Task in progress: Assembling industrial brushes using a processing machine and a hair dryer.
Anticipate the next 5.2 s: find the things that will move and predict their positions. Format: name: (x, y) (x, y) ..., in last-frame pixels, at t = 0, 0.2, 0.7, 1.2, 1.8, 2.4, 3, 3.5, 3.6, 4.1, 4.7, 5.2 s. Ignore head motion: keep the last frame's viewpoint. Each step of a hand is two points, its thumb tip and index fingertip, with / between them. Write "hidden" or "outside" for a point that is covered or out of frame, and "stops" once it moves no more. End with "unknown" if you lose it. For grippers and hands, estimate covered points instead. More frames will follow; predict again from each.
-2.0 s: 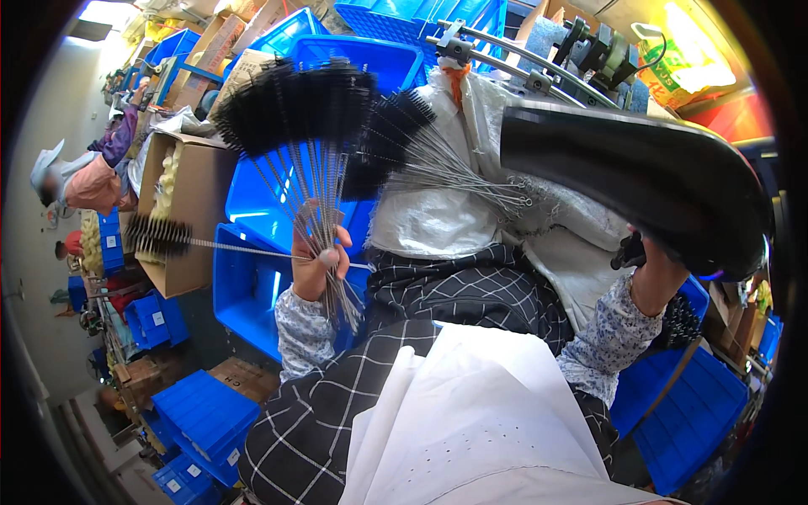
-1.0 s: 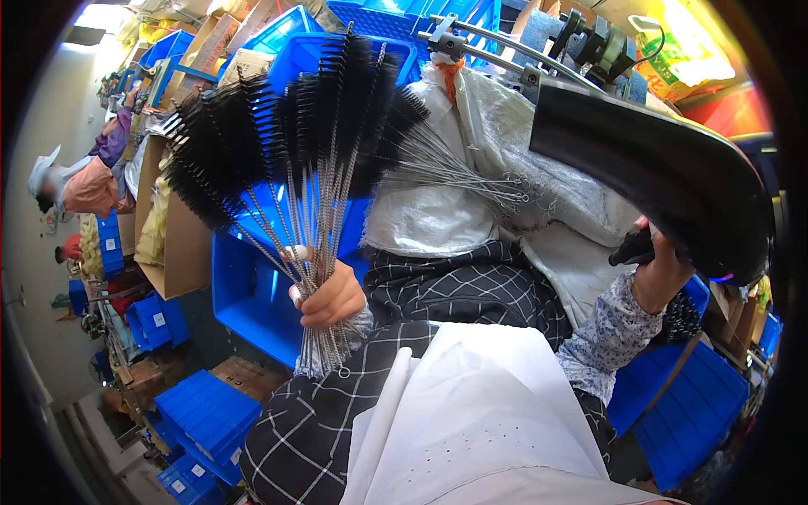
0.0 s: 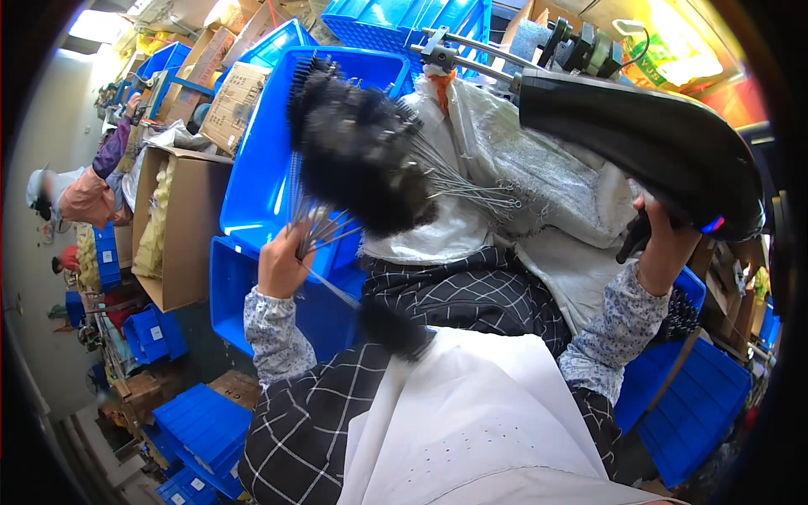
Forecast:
black hair dryer: (656, 149) (653, 159) (663, 150) (649, 174) (661, 179) (667, 148) (631, 125) (638, 156) (640, 161) (661, 180) (651, 213) (656, 204)
bunch of black wire brushes: (341, 170) (337, 158) (345, 155) (357, 152) (355, 161) (367, 166) (274, 165) (299, 158) (329, 149) (377, 146) (400, 140) (405, 140)
left hand: (310, 249)/(308, 220) (282, 225)/(288, 204) (315, 224)/(301, 199) (288, 210)/(301, 197) (279, 208)/(286, 202) (287, 209)/(292, 189) (314, 241)/(315, 218) (359, 250)/(346, 228) (373, 246)/(359, 225) (391, 241)/(384, 213) (416, 233)/(408, 201) (419, 237)/(412, 206)
right hand: (651, 196)/(659, 181) (652, 207)/(657, 194) (654, 200)/(661, 189) (641, 208)/(661, 192) (656, 212)/(669, 198) (657, 201)/(665, 185) (625, 180)/(630, 165) (637, 200)/(648, 181) (640, 201)/(649, 179) (664, 225)/(675, 208) (662, 247)/(674, 232) (664, 254)/(675, 234)

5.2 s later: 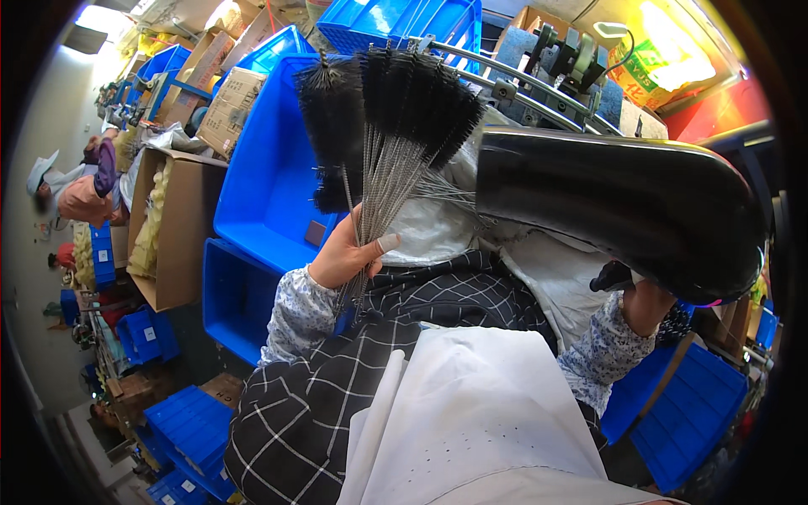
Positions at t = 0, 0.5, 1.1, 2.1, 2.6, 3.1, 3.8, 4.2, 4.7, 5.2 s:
black hair dryer: (641, 205) (766, 300) (667, 166) (653, 141) stops
bunch of black wire brushes: (385, 145) (263, 117) (293, 127) (371, 184) (387, 213) (404, 188) stops
black wire-stem brush: hidden hidden hidden hidden hidden hidden (649, 186) (627, 133) (623, 129) (631, 122)
black wire-stem brush: hidden hidden hidden hidden hidden hidden hidden hidden (381, 172) (358, 170)
left hand: (396, 240)/(390, 210) (325, 207)/(330, 153) (379, 188)/(375, 171) (462, 245)/(457, 220) (417, 282)/(431, 268) (397, 266)/(402, 251) (366, 214)/(360, 205) (369, 216)/(359, 213) (309, 144)/(308, 136) (266, 122)/(278, 115)
right hand: (646, 254)/(658, 234) (749, 301)/(741, 291) (650, 183)/(653, 189) (465, 223)/(464, 196) (461, 246)/(463, 219) (432, 218)/(435, 202) (644, 186)/(642, 169) (619, 119)/(622, 112) (618, 117)/(615, 106) (626, 134)/(640, 124)

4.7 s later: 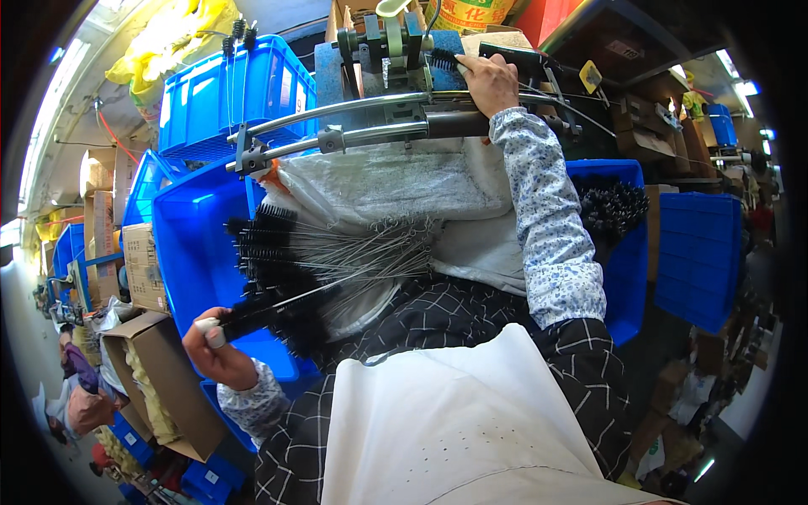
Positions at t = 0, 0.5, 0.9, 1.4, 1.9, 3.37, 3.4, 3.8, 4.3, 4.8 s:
black wire-stem brush: (480, 71) (485, 57) (448, 56) (403, 56) (439, 55) (439, 242) stops
black wire-stem brush: (275, 307) (259, 312) (272, 311) (268, 307) (276, 295) (475, 70) (474, 71) (476, 55) (458, 55) (409, 57)
black wire-stem brush: hidden hidden hidden hidden hidden hidden hidden hidden (272, 303) (259, 325)
left hand: (211, 331)/(206, 319) (172, 332)/(176, 314) (188, 330)/(185, 309) (181, 324)/(187, 307) (194, 309)/(197, 296) (298, 313)/(291, 306) (297, 314)/(290, 308) (303, 313)/(299, 310) (203, 322)/(201, 311) (178, 344)/(178, 324)
right hand: (466, 68)/(458, 58) (484, 78)/(494, 58) (456, 74)/(461, 55) (426, 74)/(428, 57) (449, 73)/(452, 59) (460, 69)/(457, 58) (459, 69)/(456, 58) (458, 59)/(446, 49) (467, 76)/(472, 57) (432, 74)/(435, 59)

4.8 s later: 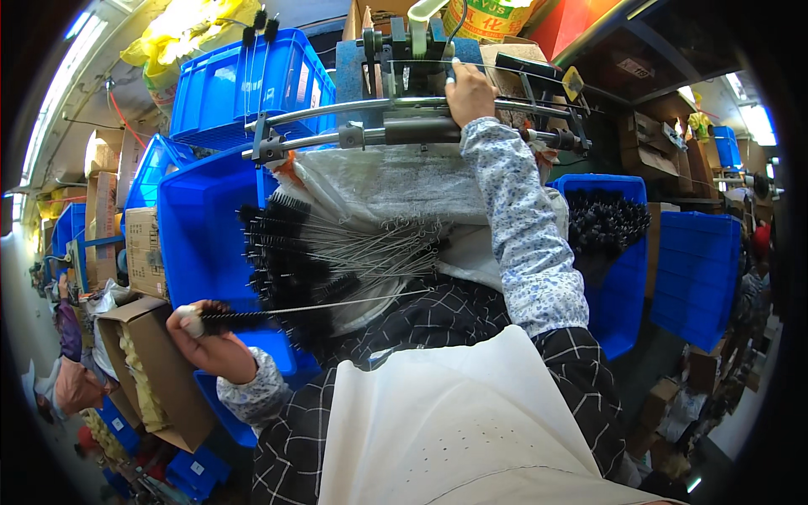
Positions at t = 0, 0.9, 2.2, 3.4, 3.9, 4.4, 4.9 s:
black wire-stem brush: (429, 62) (499, 58) (470, 241) (470, 241) (470, 241) (470, 241) hidden
black wire-stem brush: (268, 313) (329, 256) (488, 79) (435, 60) (454, 62) (502, 63) hidden
black wire-stem brush: hidden hidden hidden (272, 308) (321, 285) (321, 254) (393, 242)
left hand: (183, 327)/(184, 307) (250, 267)/(253, 258) (322, 309)/(319, 299) (192, 321)/(200, 307) (237, 292)/(243, 280) (242, 269)/(243, 256) (335, 253)/(332, 238)
right hand: (452, 81)/(455, 66) (516, 65)/(519, 56) (479, 80)/(473, 67) (456, 81)/(460, 64) (465, 82)/(469, 66) (524, 68)/(520, 61) (412, 243)/(403, 229)

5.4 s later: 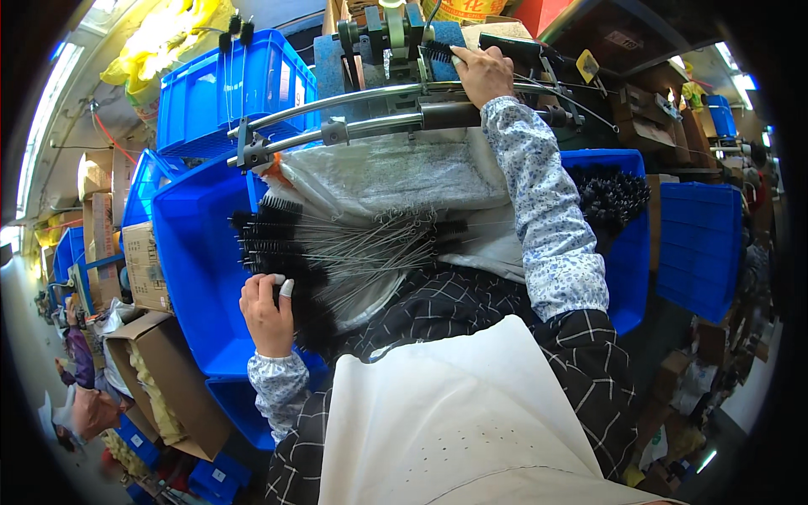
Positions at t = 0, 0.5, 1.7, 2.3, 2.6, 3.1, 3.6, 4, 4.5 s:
black wire-stem brush: (473, 63) (472, 62) (440, 46) (432, 45) (480, 45) (474, 192) hidden hidden hidden
black wire-stem brush: hidden (281, 293) (260, 318) (271, 310) (273, 283) (348, 225) (482, 70) (470, 63) (473, 48)
left hand: (286, 285)/(279, 279) (226, 302)/(225, 300) (176, 346)/(182, 331) (188, 336)/(190, 321) (185, 308)/(192, 297) (271, 241)/(270, 240) (245, 246)/(237, 236) (256, 252)/(253, 258) (136, 353)/(130, 334)
right hand: (458, 61)/(455, 50) (457, 59)/(456, 49) (453, 64)/(457, 45) (447, 64)/(448, 47) (496, 44)/(499, 40) (506, 168)/(492, 152) (466, 66)/(465, 53) (455, 61)/(451, 48) (478, 66)/(487, 45)

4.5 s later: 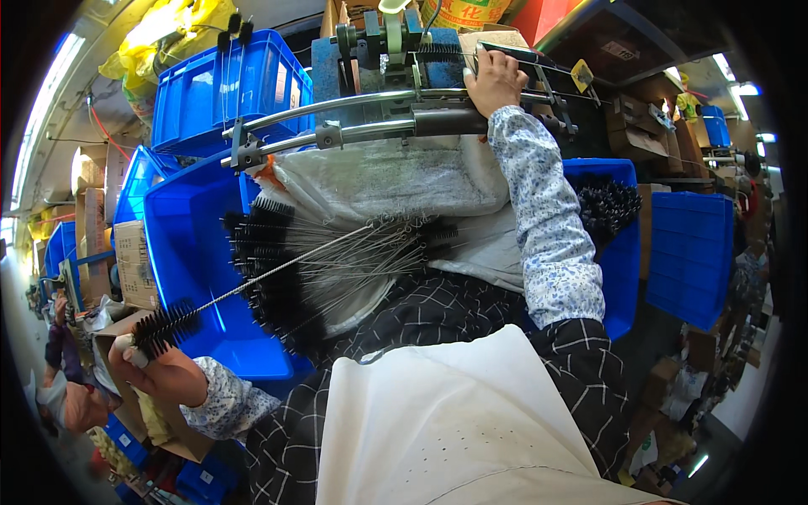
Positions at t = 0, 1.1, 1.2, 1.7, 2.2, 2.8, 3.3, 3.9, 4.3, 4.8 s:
black wire-stem brush: (467, 54) (400, 52) (422, 51) (476, 50) hidden hidden hidden hidden hidden hidden
black wire-stem brush: (202, 308) (230, 294) (228, 292) (275, 248) (359, 253) (469, 74) (459, 55) (441, 51) (417, 53) (439, 51)
black wire-stem brush: hidden hidden hidden hidden hidden hidden (256, 263) (206, 294) (203, 296) (222, 283)
left hand: (125, 356)/(119, 336) (148, 332)/(148, 312) (147, 331)/(148, 313) (185, 271)/(179, 258) (313, 249)/(309, 238) (255, 260)/(249, 253) (197, 264)/(197, 261) (130, 328)/(130, 310) (130, 334)/(130, 318) (146, 321)/(141, 303)
right hand: (471, 72)/(482, 52) (422, 66)/(421, 57) (442, 69)/(442, 57) (500, 53)/(499, 49) (358, 263)/(353, 247) (455, 72)/(450, 59) (446, 61)/(438, 49) (454, 70)/(459, 52) (434, 69)/(436, 54) (454, 68)/(455, 54)

